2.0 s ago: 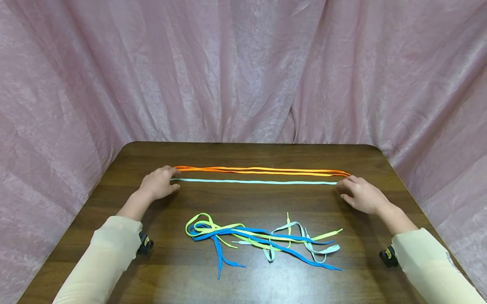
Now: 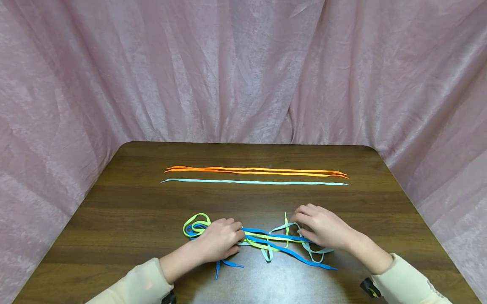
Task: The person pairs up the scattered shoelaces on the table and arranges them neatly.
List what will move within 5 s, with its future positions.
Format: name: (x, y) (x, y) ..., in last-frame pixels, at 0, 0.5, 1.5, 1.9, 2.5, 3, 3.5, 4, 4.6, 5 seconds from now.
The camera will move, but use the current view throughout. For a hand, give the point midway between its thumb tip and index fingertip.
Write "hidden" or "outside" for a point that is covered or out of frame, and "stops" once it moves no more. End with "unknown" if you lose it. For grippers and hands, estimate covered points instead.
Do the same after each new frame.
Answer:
pale mint shoelace: (292, 225) (276, 230) (257, 241) (260, 239) (260, 230) (266, 220) (262, 215) (257, 210) (252, 206) (251, 203)
left hand: (237, 243) (236, 241) (231, 225) (227, 222) (215, 218) (196, 211) (181, 208) (163, 206) (157, 202) (151, 200)
right hand: (293, 226) (282, 236) (267, 250) (270, 242) (275, 232) (291, 225) (304, 220) (318, 214) (333, 210) (339, 206)

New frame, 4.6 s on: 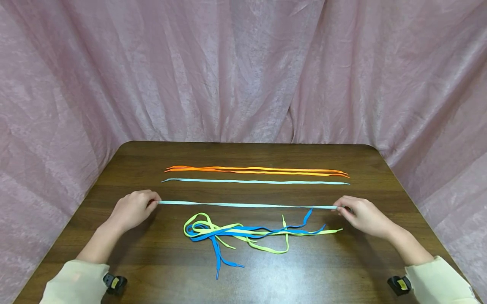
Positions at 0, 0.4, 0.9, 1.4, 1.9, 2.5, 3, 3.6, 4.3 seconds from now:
pale mint shoelace: (253, 205) (251, 203) (251, 203) (253, 196) (254, 189) (255, 184) stops
left hand: (157, 202) (151, 200) (149, 198) (155, 190) (159, 183) (163, 179) stops
right hand: (333, 209) (340, 206) (346, 203) (344, 196) (343, 191) (343, 185) stops

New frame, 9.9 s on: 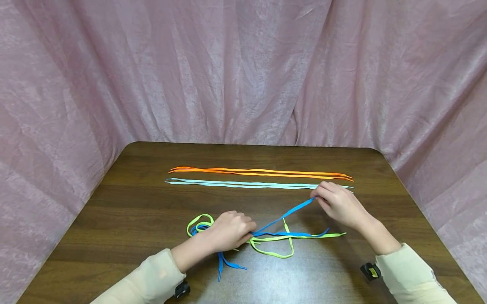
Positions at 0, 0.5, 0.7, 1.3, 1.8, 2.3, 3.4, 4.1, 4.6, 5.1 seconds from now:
blue shoelace: (257, 233) (251, 222) (249, 217) (251, 207) (257, 202) (260, 199) stops
left hand: (247, 233) (235, 225) (231, 221) (213, 208) (195, 204) (179, 199) (161, 193) (165, 190) stops
right hand: (312, 198) (314, 203) (316, 203) (327, 201) (339, 200) (348, 199) stops

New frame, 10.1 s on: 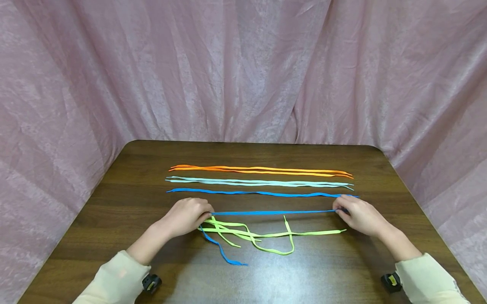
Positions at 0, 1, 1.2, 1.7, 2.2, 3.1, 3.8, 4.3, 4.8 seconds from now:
blue shoelace: (251, 214) (260, 208) (260, 208) (260, 208) (259, 205) (260, 196) stops
left hand: (209, 215) (179, 206) (175, 206) (167, 206) (163, 202) (166, 189) stops
right hand: (334, 210) (344, 208) (346, 207) (348, 206) (351, 205) (350, 198) (347, 198) stops

